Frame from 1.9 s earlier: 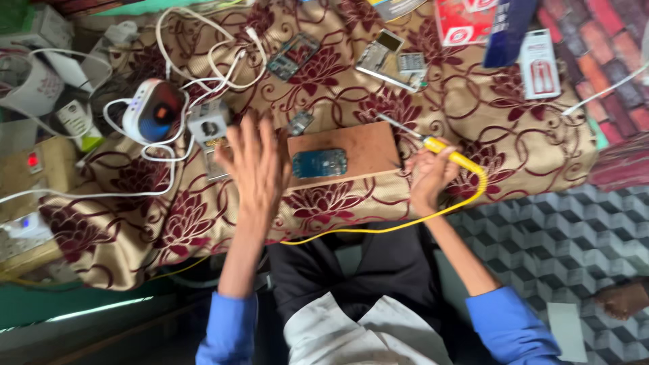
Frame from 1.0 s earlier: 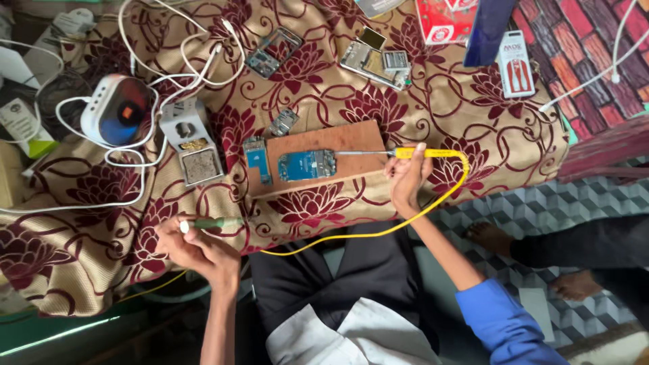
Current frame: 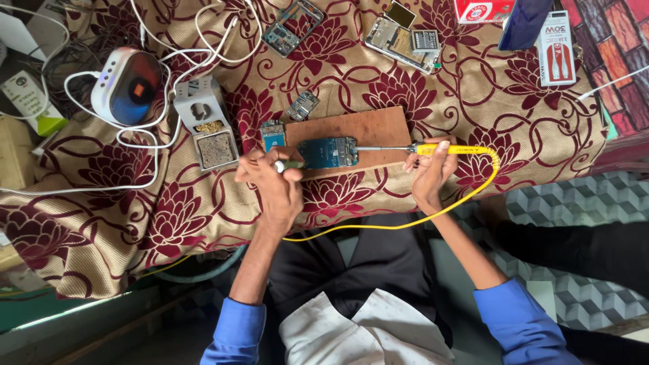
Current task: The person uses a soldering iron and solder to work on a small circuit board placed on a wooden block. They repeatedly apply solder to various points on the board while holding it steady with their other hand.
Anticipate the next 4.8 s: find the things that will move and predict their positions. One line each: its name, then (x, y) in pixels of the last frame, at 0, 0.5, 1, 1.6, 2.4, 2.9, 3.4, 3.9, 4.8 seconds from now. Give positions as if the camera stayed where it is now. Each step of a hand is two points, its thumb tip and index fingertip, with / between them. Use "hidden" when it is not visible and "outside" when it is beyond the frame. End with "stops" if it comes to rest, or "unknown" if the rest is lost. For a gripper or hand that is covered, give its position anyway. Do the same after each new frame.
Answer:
yellow soldering iron: (428, 149) (426, 149) (424, 147) (425, 147) (438, 134) (433, 136) stops
green screwdriver with white cap: (289, 165) (279, 172) (276, 170) (278, 177) (286, 183) (288, 184) (292, 185) stops
left hand: (294, 166)/(285, 157) (290, 172)/(277, 169) (286, 163)/(275, 168) (293, 182)/(276, 177) (291, 193)/(284, 171) (296, 188)/(286, 177) (302, 190)/(292, 177) (303, 185)/(294, 177) (305, 180)/(294, 178)
right hand: (446, 143)/(429, 143) (444, 143)/(428, 143) (441, 141)/(426, 141) (443, 142)/(427, 141) (459, 123)/(440, 131) (450, 123)/(433, 134) (443, 122)/(432, 134) stops

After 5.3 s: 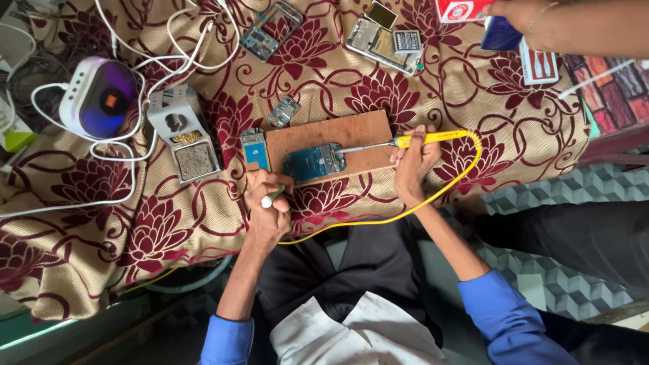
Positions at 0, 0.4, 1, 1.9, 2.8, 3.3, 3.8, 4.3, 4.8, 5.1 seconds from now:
yellow soldering iron: (408, 141) (414, 138) (408, 140) (406, 134) (391, 107) (398, 117) (418, 139) (414, 141) stops
left hand: (285, 195)/(273, 186) (281, 188)/(272, 188) (291, 196)/(277, 189) (294, 199)/(283, 191) (299, 192)/(287, 191) (297, 194)/(285, 190) (291, 194)/(283, 190) (292, 188)/(282, 189) (291, 190)/(276, 185) (292, 194)/(279, 189)
right hand: (420, 126)/(409, 137) (432, 126)/(415, 136) (422, 126)/(410, 137) (425, 123)/(407, 130) (403, 92)/(394, 103) (410, 103)/(403, 121) (436, 132)/(422, 143) (430, 132)/(419, 140) (426, 131)/(417, 142) (425, 132)/(417, 143)

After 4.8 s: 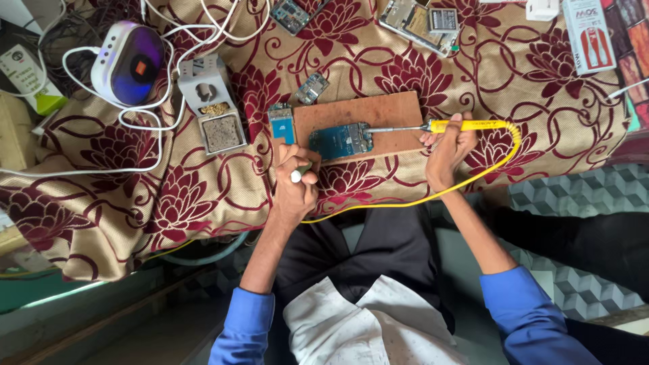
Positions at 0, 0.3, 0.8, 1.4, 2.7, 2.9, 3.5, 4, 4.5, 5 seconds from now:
right hand: (457, 115)/(446, 127) (455, 117)/(447, 128) (461, 116)/(447, 125) (456, 116)/(442, 125) (468, 121)/(449, 125) (466, 119)/(446, 126) (458, 118)/(445, 128) (469, 120)/(451, 126) (463, 121)/(446, 127) (458, 117)/(443, 125)

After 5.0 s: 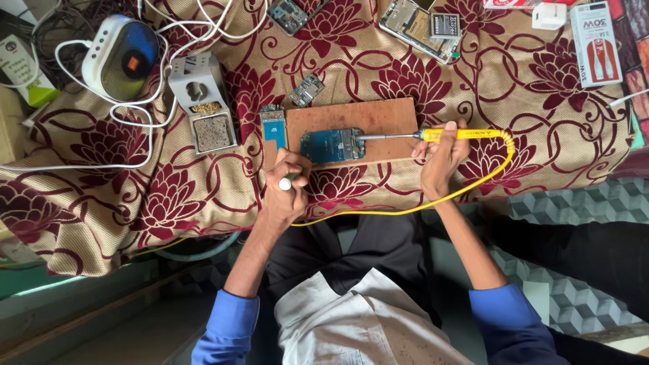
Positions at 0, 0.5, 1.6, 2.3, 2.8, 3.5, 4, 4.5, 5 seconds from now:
yellow soldering iron: (433, 135) (434, 133) (452, 131) (449, 132) (442, 129) (450, 126) stops
green screwdriver with white cap: (291, 178) (309, 188) (305, 139) (304, 172) (231, 173) stops
wide blue circuit board: (333, 145) (330, 143) (320, 87) (320, 87) (320, 87) (320, 87) (317, 87) (287, 92) (287, 92)
dark phone frame with circuitry: (294, 12) (294, 12) (294, 12) (294, 12) (294, 12) (294, 12) (294, 12) outside outside
left hand: (305, 170)/(296, 171) (313, 188)/(314, 185) (305, 139)/(312, 130) (285, 189)/(307, 179) (225, 211)/(243, 186) (276, 71)/(322, 49) (283, 93)/(325, 63) (273, 37)/(271, 32) (269, 9)/(272, 23)
right hand: (453, 125)/(438, 132) (457, 125)/(439, 129) (476, 131)/(453, 127) (473, 132)/(452, 127) (468, 128)/(446, 123) (476, 126)/(452, 124) (471, 122)/(448, 121) stops

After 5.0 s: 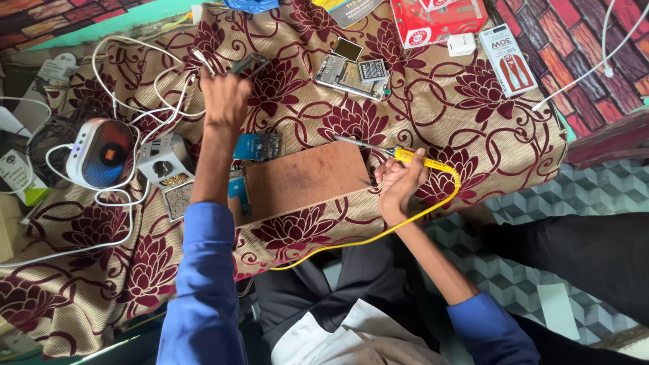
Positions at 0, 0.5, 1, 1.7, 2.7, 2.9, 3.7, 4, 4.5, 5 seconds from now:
yellow soldering iron: (405, 155) (412, 153) (416, 151) (419, 151) (414, 158) (426, 152) (402, 164) (398, 166) (399, 167) (402, 169)
green screwdriver with white cap: (208, 234) (208, 234) (208, 234) (208, 234) (208, 234) (208, 234) (208, 234) (212, 225) (208, 234) (234, 242)
dark phone frame with circuitry: (248, 67) (291, 194) (306, 197) (290, 192) (297, 162) (309, 165) (311, 189) stops
left hand: (232, 84)/(237, 95) (269, 225)/(270, 198) (312, 221)/(311, 206) (309, 197)/(257, 195) (302, 179)/(273, 155) (306, 186)/(290, 172) (226, 251)/(184, 258) (216, 244)/(210, 245) (201, 254)/(195, 251) (221, 251)/(230, 233)
right hand: (425, 151)/(404, 154) (435, 152)/(409, 154) (438, 149)/(413, 152) (441, 150)/(413, 157) (436, 155)/(415, 156) (450, 148)/(417, 159) (422, 161)/(404, 160) (420, 163)/(401, 158) (420, 161)/(403, 160) (423, 166)/(404, 163)

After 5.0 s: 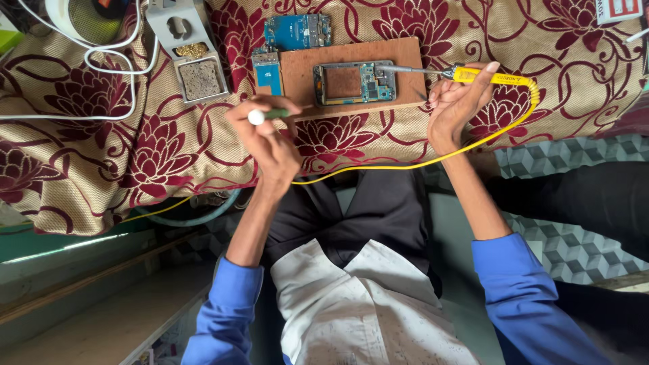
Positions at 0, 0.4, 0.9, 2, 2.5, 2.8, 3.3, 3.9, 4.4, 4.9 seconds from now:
yellow soldering iron: (465, 75) (467, 78) (468, 77) (456, 79) (452, 72) (450, 71) (446, 71) stops
green screwdriver with white cap: (272, 115) (308, 91) (313, 115) (297, 123) (313, 134) (314, 133) (307, 138) stops
dark phone frame with circuitry: (355, 83) (356, 84) (346, 91) (348, 85) (346, 79) stops
left hand: (259, 119)/(267, 103) (306, 90)/(308, 80) (330, 116)/(319, 107) (309, 122)/(304, 110) (335, 135)/(318, 120) (336, 136)/(319, 120) (329, 143)/(313, 122) stops
right hand: (497, 70)/(466, 70) (501, 72)/(470, 71) (502, 73)/(470, 71) (486, 71)/(463, 75) (480, 66)/(461, 65) (476, 66)/(454, 65) (476, 67)/(452, 66) (474, 64)/(450, 65) (471, 63)/(447, 66) (465, 58)/(446, 68)

